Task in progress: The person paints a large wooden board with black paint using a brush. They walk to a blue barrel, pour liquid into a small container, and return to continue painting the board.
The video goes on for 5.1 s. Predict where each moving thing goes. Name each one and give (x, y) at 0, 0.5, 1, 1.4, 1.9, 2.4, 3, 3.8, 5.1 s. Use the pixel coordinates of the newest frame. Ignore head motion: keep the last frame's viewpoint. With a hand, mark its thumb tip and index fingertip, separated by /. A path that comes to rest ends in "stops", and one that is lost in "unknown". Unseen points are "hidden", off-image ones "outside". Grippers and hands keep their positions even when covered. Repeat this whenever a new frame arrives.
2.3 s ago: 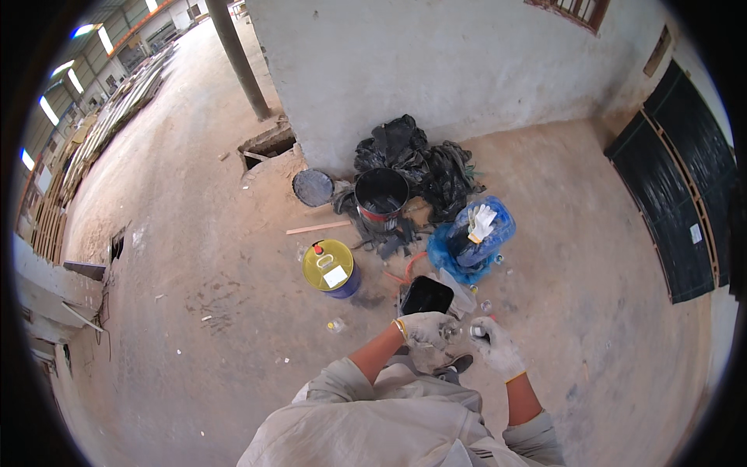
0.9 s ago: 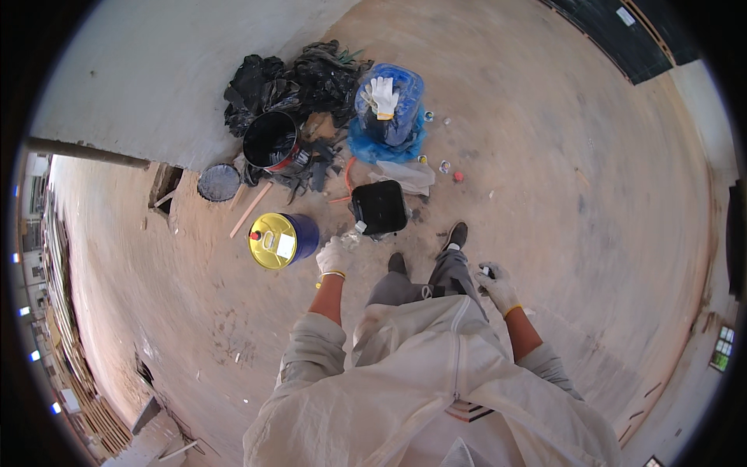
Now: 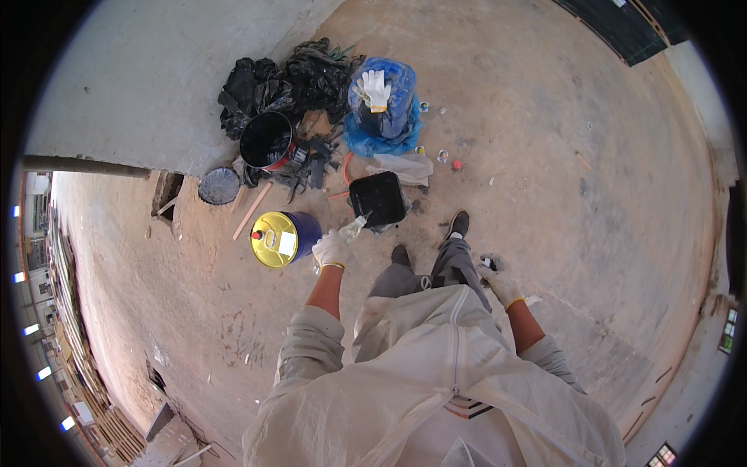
clear plastic bottle: (342, 238) (347, 229) (334, 231) (337, 243) (340, 240) (338, 235) (340, 226) (428, 238) (450, 223)
white bottle cap: (487, 263) (489, 263) (487, 261) (485, 261) (487, 263) (484, 259) (469, 248) (467, 220) (518, 212)
left hand: (343, 243)/(334, 236) (347, 233)/(337, 228) (335, 236)/(325, 231) (339, 247)/(328, 245) (339, 247)/(331, 243) (345, 239)/(331, 232) (349, 224)/(344, 211) (440, 259)/(446, 240) (466, 223)/(462, 204)
right hand: (479, 267)/(481, 260) (481, 268)/(483, 260) (481, 266)/(483, 259) (479, 267)/(481, 260) (479, 267)/(481, 260) (476, 264)/(478, 257) (463, 254)/(460, 245) (467, 235)/(455, 205) (509, 221)/(510, 206)

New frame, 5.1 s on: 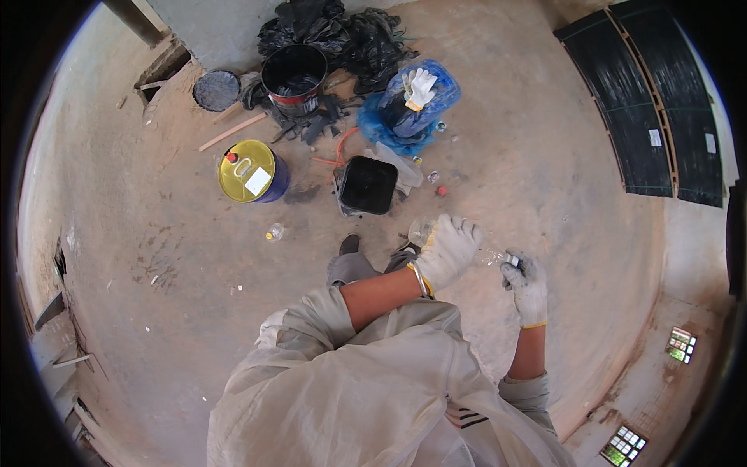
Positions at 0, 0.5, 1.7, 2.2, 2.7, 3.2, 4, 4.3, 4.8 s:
clear plastic bottle: (449, 242) (451, 264) (448, 275) (441, 278) (436, 275) (438, 265) (455, 255) (461, 260) (471, 275)
white bottle cap: (514, 260) (504, 280) (521, 271) (515, 269) (512, 263) (508, 256) (502, 253) (498, 254) hidden
left hand: (464, 249)/(469, 231) (457, 289)/(470, 274) (473, 286)/(477, 281) (467, 283)/(472, 282) (465, 280)/(468, 278) (466, 281)/(463, 259) (465, 275)/(465, 247) (460, 276)/(461, 248) (463, 293)/(467, 279)
right hand: (504, 264)/(508, 253) (505, 286)/(501, 261) (520, 284)/(520, 242) (520, 278)/(516, 258) (519, 272)/(513, 251) (508, 267)/(506, 244) (497, 259)/(502, 243) (491, 259)/(497, 251) (490, 262)/(491, 254)

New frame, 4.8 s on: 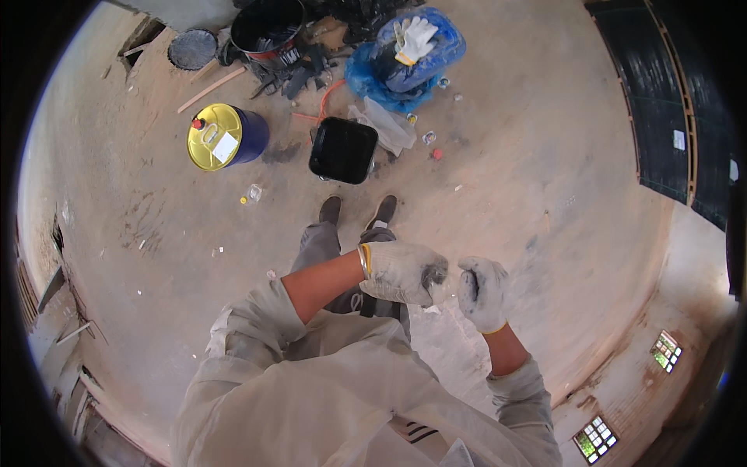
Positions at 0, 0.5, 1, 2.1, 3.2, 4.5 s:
clear plastic bottle: (437, 284) (401, 219) (405, 175) (406, 174) (406, 174) hidden
square black paint bucket: (343, 151) (343, 151) (343, 151) (342, 148) (283, 283) (305, 447)
left hand: (424, 303)/(434, 283) (411, 238)/(411, 213) (328, 262)/(317, 254) (331, 181)/(332, 176) (304, 290)/(308, 280) (313, 435)/(312, 430)
right hand: (462, 273)/(463, 265) (422, 225)/(430, 221) (406, 178)/(414, 176) (443, 267)/(444, 260) (427, 224)/(424, 215) (181, 370)/(181, 365)

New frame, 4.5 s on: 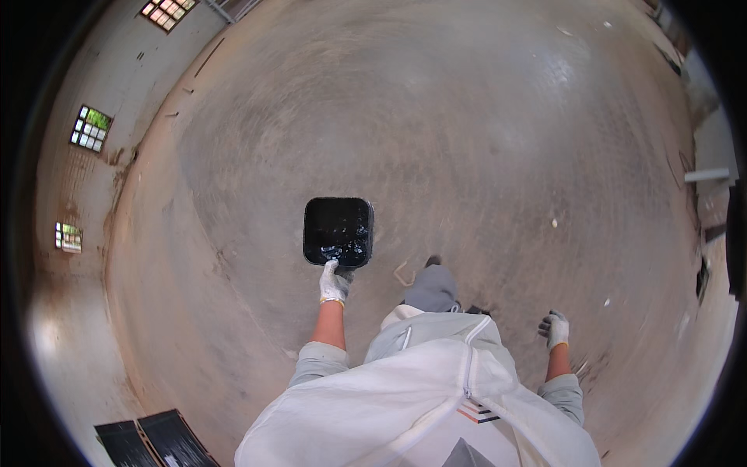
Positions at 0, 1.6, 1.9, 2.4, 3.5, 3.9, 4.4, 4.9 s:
square black paint bucket: (338, 232) (524, 31) (518, 4) outside outside outside outside outside
left hand: (335, 259)/(339, 254) (513, 36)/(516, 39) (514, 9)/(515, 12) outside outside outside outside outside
right hand: (549, 315)/(551, 308) (622, 91)/(622, 92) (609, 88)/(609, 93) (589, 11)/(588, 11) outside outside outside outside

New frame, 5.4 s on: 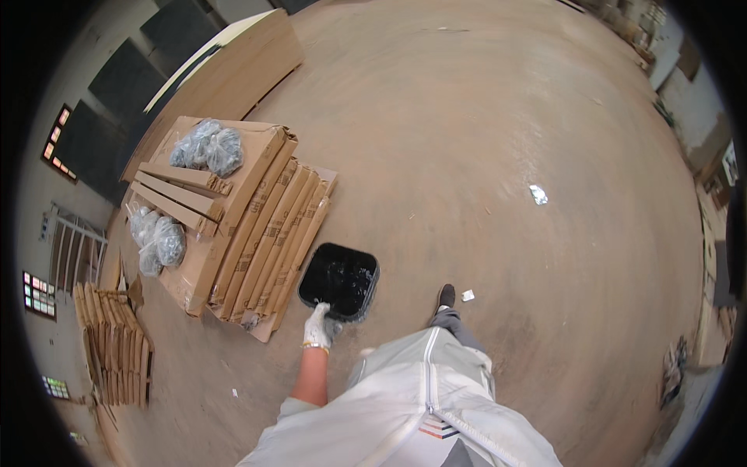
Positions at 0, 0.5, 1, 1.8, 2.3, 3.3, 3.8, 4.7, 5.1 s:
square black paint bucket: (340, 283) (347, 157) (319, 107) (257, 86) (222, 77) (194, 57) (212, 41) (226, 29) (225, 31)
wide black paintbrush: hidden hidden (213, 53) (213, 53) (213, 53) (215, 51) (241, 19) hidden hidden
left hand: (327, 304)/(331, 303) (339, 169)/(343, 172) (315, 115)/(318, 119) (256, 88)/(258, 91) (221, 78)/(224, 82) (187, 60)/(188, 63) (205, 46)/(207, 47) (223, 30)/(225, 33) (222, 33)/(224, 35)
right hand: (486, 388)/(482, 392) (508, 122)/(506, 123) (442, 149)/(442, 151) (327, 50)/(328, 53) (295, 54)/(295, 56) (226, 55)/(225, 52) (251, 23)/(252, 20) (233, 29)/(232, 31) (229, 31)/(228, 33)

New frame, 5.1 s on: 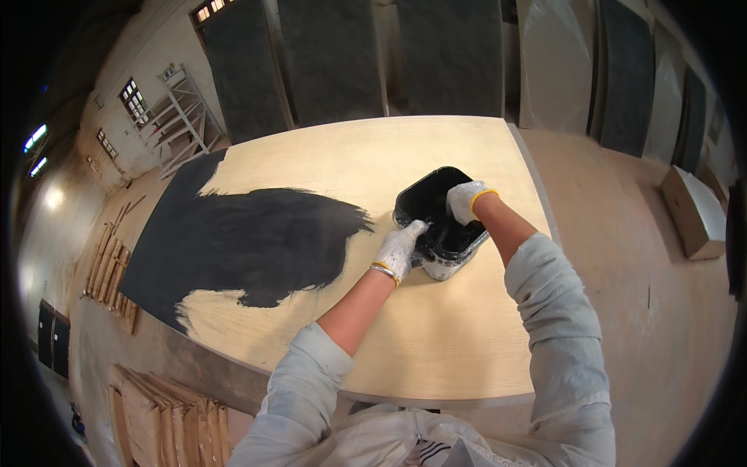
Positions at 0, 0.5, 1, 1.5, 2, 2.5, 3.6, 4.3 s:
square black paint bucket: (441, 221) (448, 204) (448, 203) (441, 211) stops
wide black paintbrush: hidden hidden hidden hidden (497, 241) (320, 361) (328, 385) (312, 377)
left hand: (423, 220)/(428, 229) (427, 201)/(435, 208) (435, 190)/(440, 208) (377, 333)/(380, 326) (286, 392)/(285, 386) (241, 429)/(243, 425) (237, 429)/(239, 430) (267, 458)/(269, 460)
right hand: (465, 217)/(459, 215) (462, 203)/(460, 199) (470, 200)/(465, 193) (481, 194)/(472, 190) (554, 256)/(552, 232) (377, 371)/(386, 351) (384, 395)/(394, 384) (365, 403)/(363, 382)

